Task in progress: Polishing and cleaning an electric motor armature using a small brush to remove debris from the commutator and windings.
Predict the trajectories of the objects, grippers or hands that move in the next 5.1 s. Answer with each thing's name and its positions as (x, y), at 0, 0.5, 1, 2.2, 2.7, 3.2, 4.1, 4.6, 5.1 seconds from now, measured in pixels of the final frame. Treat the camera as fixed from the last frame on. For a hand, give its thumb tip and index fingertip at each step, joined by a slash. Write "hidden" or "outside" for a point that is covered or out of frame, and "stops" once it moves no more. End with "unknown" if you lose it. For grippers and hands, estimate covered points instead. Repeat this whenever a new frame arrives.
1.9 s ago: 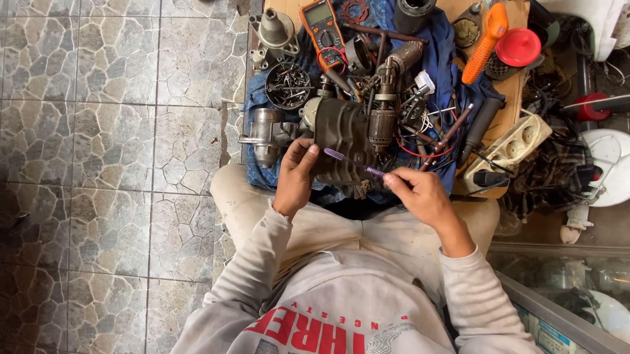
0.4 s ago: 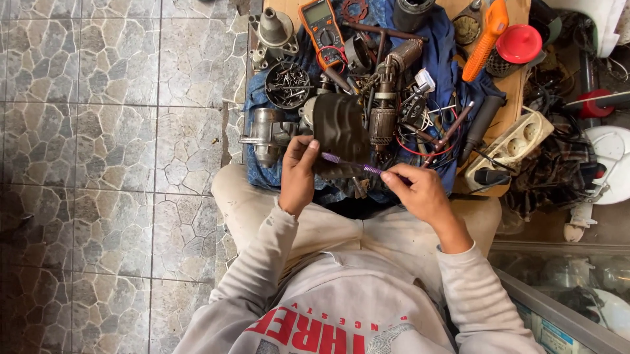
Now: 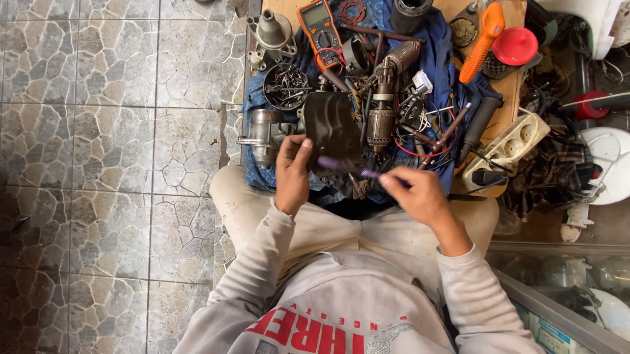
dark grey ribbed metal cover plate: (332, 133) (340, 135) (341, 144) (356, 161) (343, 143) (331, 139) (320, 132) (331, 141) (329, 142)
purple toothbrush: (361, 172) (363, 169) (391, 139) (374, 145) (359, 160) (358, 178) (379, 164) (383, 154) (403, 141)
left hand: (308, 140)/(310, 142) (311, 140)/(315, 141) (314, 144)/(318, 149) (329, 154)/(332, 158) (316, 145)/(321, 148) (298, 141)/(304, 147) (292, 137)/(297, 140) (300, 142)/(303, 145) (299, 144)/(303, 145)
right hand: (386, 179)/(385, 183) (387, 177)/(386, 180) (413, 155)/(409, 160) (394, 157)/(394, 164) (379, 175)/(377, 184) (382, 186)/(381, 194) (402, 173)/(399, 179) (408, 164)/(408, 168) (425, 159)/(423, 166)

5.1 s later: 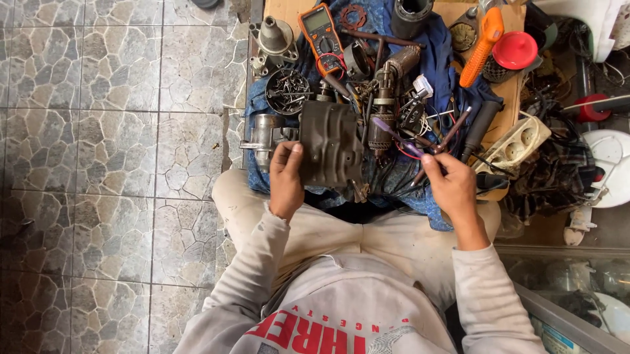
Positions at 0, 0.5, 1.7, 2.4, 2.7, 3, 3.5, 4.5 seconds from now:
dark grey ribbed metal cover plate: (330, 144) (338, 153) (387, 144) (321, 129) (316, 132) (311, 131) (315, 128) (307, 126)
purple toothbrush: (404, 143) (398, 145) (452, 119) (365, 169) (375, 159) (384, 150) (360, 168) (372, 165)
left hand: (300, 146)/(304, 147) (309, 150)/(312, 157) (345, 161)/(308, 138) (299, 140)/(305, 124) (299, 141)/(301, 124) (304, 158)/(298, 136) (299, 145)/(300, 125) (278, 135)/(293, 117)
right hand: (426, 161)/(424, 168) (422, 158)/(421, 165) (420, 150)/(428, 165) (385, 179)/(380, 181) (398, 169)/(394, 173) (406, 165)/(399, 168) (379, 180)/(374, 184) (392, 176)/(386, 179)

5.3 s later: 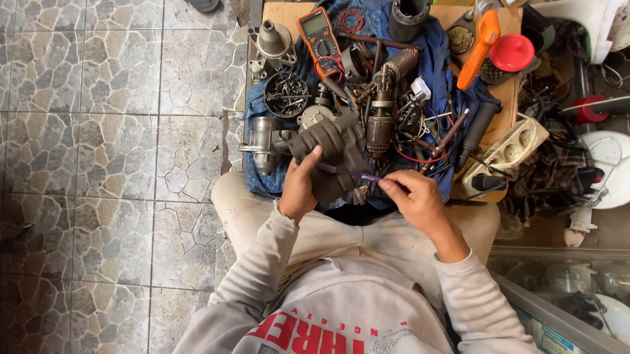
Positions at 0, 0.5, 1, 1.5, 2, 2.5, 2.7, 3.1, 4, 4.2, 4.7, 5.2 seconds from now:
dark grey ribbed metal cover plate: (331, 155) (341, 157) (334, 152) (329, 151) (331, 151) (338, 153) (343, 152) (357, 157) (333, 151) (327, 151) (324, 148) (339, 160)
purple toothbrush: (361, 175) (367, 162) (388, 147) (415, 139) (400, 143) (379, 157) (367, 164) (354, 163) (370, 165) (387, 153) (392, 147) (372, 155)
left hand: (318, 148)/(318, 139) (340, 170)/(343, 160) (336, 172)/(338, 160) (330, 172)/(332, 162) (332, 172)/(332, 163) (339, 173)/(341, 161) (345, 171)/(342, 158) (356, 182)/(354, 170) (332, 162)/(327, 148) (328, 158)/(320, 144) (323, 158)/(315, 141) (341, 167)/(332, 151)
right hand: (384, 181)/(383, 183) (387, 172)/(383, 177) (408, 165)/(404, 171) (434, 160)/(426, 168) (422, 165)/(415, 172) (403, 173)/(396, 182) (389, 179)/(384, 183) (375, 175)/(368, 184) (388, 180)/(385, 184) (407, 169)/(402, 174) (411, 167)/(404, 171) (389, 170)/(385, 175)

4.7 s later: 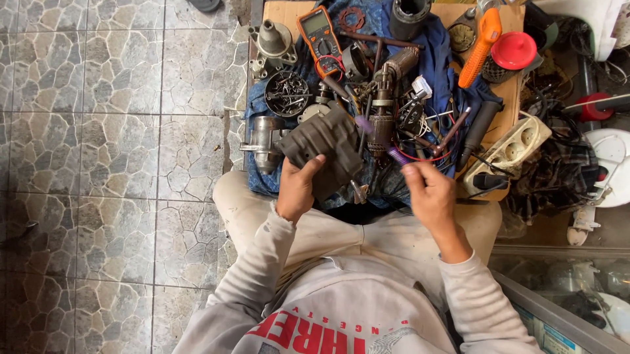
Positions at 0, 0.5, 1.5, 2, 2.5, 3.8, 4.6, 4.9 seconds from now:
dark grey ribbed metal cover plate: (322, 149) (337, 161) (328, 157) (329, 147) (322, 144) (321, 154) (330, 159) (334, 156)
purple toothbrush: (390, 148) (370, 157) (364, 169) (366, 168) (388, 151) (387, 156) (392, 145) (413, 136)
left hand: (321, 159)/(313, 142) (339, 169)/(330, 153) (323, 162)/(317, 152) (290, 140)/(316, 130) (288, 139)/(311, 127) (303, 136)/(313, 133) (308, 145)/(320, 138) (318, 168)/(317, 152)
right hand: (409, 167)/(402, 172) (387, 171)/(383, 176) (384, 179)/(380, 188) (387, 180)/(384, 186) (406, 169)/(402, 175) (410, 170)/(408, 174) (414, 165)/(410, 172) (427, 154)/(422, 163)

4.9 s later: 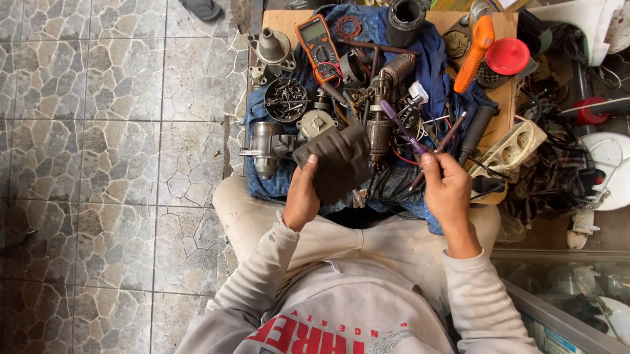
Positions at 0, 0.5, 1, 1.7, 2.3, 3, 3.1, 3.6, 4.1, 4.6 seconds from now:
dark grey ribbed metal cover plate: (335, 160) (333, 157) (326, 158) (320, 150) (317, 148) (325, 159) (326, 165) (317, 170) (319, 172) (327, 169)
purple toothbrush: (411, 140) (384, 156) (363, 186) (390, 159) (373, 168) (372, 177) (368, 180) (373, 165) (357, 182) (361, 185)
left hand: (319, 173)/(318, 157) (331, 168)/(337, 160) (304, 153)/(313, 145) (278, 144)/(300, 139) (289, 146)/(310, 133) (289, 138)/(316, 130) (291, 144)/(305, 147) (263, 146)/(320, 132) (272, 151)/(310, 146) (282, 147)/(315, 143)
right hand: (426, 157)/(421, 166) (407, 173)/(402, 183) (387, 192)/(389, 195) (410, 177)/(406, 182) (393, 179)/(394, 186) (387, 186)/(381, 199) (383, 188)/(378, 201) (393, 181)/(389, 188) (380, 192)/(379, 198) (383, 188)/(386, 189)

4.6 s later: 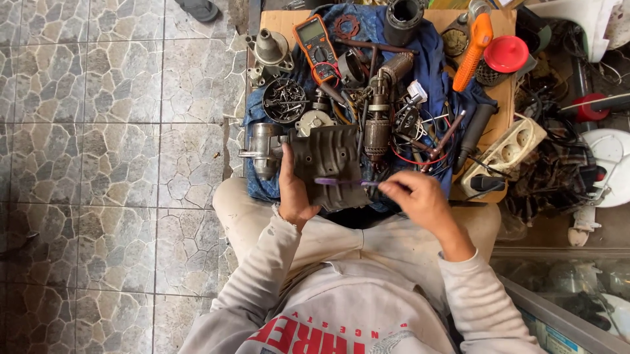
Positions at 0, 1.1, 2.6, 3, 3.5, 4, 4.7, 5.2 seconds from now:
dark grey ribbed metal cover plate: (327, 167) (332, 163) (339, 176) (353, 188) (353, 188) (358, 191) (333, 174) (345, 177)
purple toothbrush: (361, 183) (373, 182) (395, 153) (372, 162) (376, 163) (375, 163) (402, 146) (380, 164)
left hand: (282, 145)/(315, 141) (289, 137)/(321, 132) (291, 140)/(314, 140) (311, 149)/(341, 151) (344, 181)/(340, 171) (351, 182)/(347, 173) (320, 160)/(325, 159) (314, 145)/(332, 146)
right hand: (383, 186)/(386, 187) (395, 181)/(401, 181) (419, 156)/(424, 158) (395, 161)/(402, 162) (400, 162)/(406, 165) (398, 164)/(406, 165) (429, 157)/(432, 162) (405, 168)/(409, 170)

